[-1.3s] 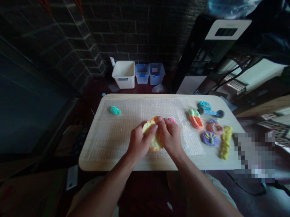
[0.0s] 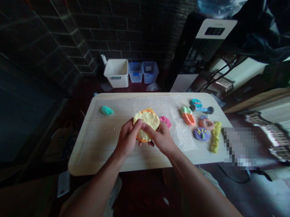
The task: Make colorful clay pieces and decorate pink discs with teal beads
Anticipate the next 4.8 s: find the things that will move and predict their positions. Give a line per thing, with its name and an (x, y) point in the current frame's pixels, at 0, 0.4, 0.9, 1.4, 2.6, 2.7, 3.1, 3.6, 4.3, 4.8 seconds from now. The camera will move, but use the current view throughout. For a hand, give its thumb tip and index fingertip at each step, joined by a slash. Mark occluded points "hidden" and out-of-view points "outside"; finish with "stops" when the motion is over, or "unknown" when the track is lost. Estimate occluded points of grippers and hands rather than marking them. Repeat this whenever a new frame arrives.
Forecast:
left hand: (142, 121)/(145, 124) (149, 125)/(147, 121) (145, 122)/(145, 121) (135, 118)/(142, 126) (135, 117)/(139, 130) (134, 117)/(140, 129) (140, 120)/(143, 125) (145, 122)/(146, 125) (145, 122)/(146, 125) (145, 124)/(147, 123)
right hand: (143, 123)/(142, 132) (146, 119)/(144, 125) (142, 122)/(141, 131) (147, 118)/(144, 132) (155, 115)/(151, 136) (155, 115)/(151, 135) (141, 121)/(142, 132) (144, 119)/(147, 128) (144, 121)/(144, 131) (144, 121)/(145, 129)

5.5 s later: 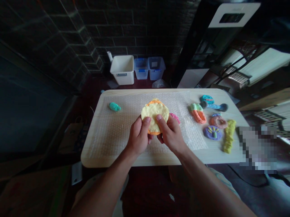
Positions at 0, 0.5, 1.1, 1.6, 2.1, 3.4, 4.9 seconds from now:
left hand: (151, 117)/(152, 125) (144, 114)/(151, 125) (148, 117)/(152, 124) (150, 116)/(152, 122) (158, 121)/(154, 120) (141, 114)/(150, 124) (149, 120)/(151, 121)
right hand: (157, 114)/(154, 124) (166, 111)/(159, 131) (156, 117)/(155, 124) (154, 117)/(152, 126) (159, 118)/(155, 127) (164, 112)/(158, 129) (153, 118)/(153, 126)

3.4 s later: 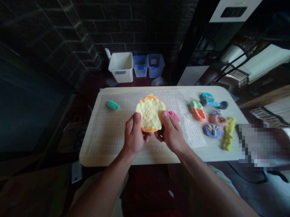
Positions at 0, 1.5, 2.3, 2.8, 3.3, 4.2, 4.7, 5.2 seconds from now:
yellow and orange clay disc: (150, 113) (151, 114) (144, 113) (148, 113) stops
left hand: (139, 112)/(149, 122) (148, 119)/(150, 120) (133, 113)/(141, 119) (147, 118)/(147, 116) (153, 123)/(147, 115) (145, 120)/(146, 117) (148, 121)/(148, 115) unknown
right hand: (163, 110)/(157, 128) (152, 117)/(152, 125) (154, 114)/(150, 131) (149, 117)/(151, 120) (152, 117)/(150, 119) (144, 125)/(148, 121) (147, 120)/(149, 119) (146, 121)/(149, 119)

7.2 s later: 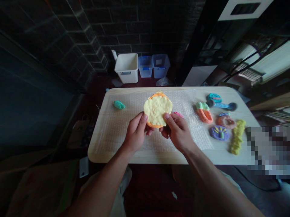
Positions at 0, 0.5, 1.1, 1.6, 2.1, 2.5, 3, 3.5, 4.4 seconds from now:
yellow and orange clay disc: (158, 110) (157, 110) (158, 112) (158, 111) (157, 109) (157, 113) (157, 110) (155, 111) (141, 137)
left hand: (148, 114)/(151, 124) (155, 118)/(155, 120) (156, 121)/(157, 119) (156, 121)/(157, 122) (153, 119)/(156, 122) (163, 126)/(160, 124) (159, 124)/(161, 123) (151, 118)/(154, 117) (136, 124)/(153, 119)
right hand: (165, 113)/(162, 125) (162, 115)/(160, 124) (155, 123)/(158, 120) (161, 121)/(161, 123) (164, 118)/(163, 123) (156, 127)/(159, 122) (161, 124)/(162, 123) (163, 121)/(161, 126) (132, 144)/(135, 117)

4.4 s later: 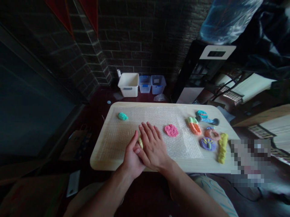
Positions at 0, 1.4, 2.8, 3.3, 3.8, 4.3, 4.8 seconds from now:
yellow and orange clay disc: (142, 142) (144, 137) (136, 150) (135, 150) (147, 136) (155, 132) (151, 128)
left hand: (139, 131)/(152, 128) (140, 132)/(151, 131) (132, 135)/(145, 131) (127, 135)/(143, 132) (143, 129)/(144, 124) (155, 133)/(155, 130) (151, 129)/(150, 125)
right hand: (135, 148)/(138, 126) (155, 149)/(144, 136) (131, 157)/(130, 137) (128, 151)/(125, 134) (152, 129)/(151, 123) (160, 130)/(159, 130) (158, 129)/(157, 127)

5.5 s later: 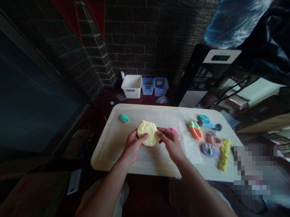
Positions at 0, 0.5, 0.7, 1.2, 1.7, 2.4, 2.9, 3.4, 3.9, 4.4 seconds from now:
yellow and orange clay disc: (148, 133) (150, 134) (150, 135) (149, 131) (155, 137) (162, 145) (163, 147) (158, 148) (160, 141) (170, 140)
left hand: (150, 135)/(148, 128) (152, 136)/(150, 129) (152, 137)/(150, 129) (149, 133)/(145, 128) (156, 145)/(157, 139) (146, 142)/(147, 140) (159, 149)/(159, 145) (157, 147)/(156, 142) (162, 148)/(161, 142) (158, 142)/(157, 138)
right hand: (157, 132)/(155, 129) (158, 132)/(157, 129) (158, 133)/(157, 129) (155, 135)/(154, 133) (166, 149)/(164, 143) (166, 146)/(165, 147) (169, 150)/(167, 147) (167, 151)/(167, 151) (163, 157)/(163, 151) (180, 147)/(180, 148)

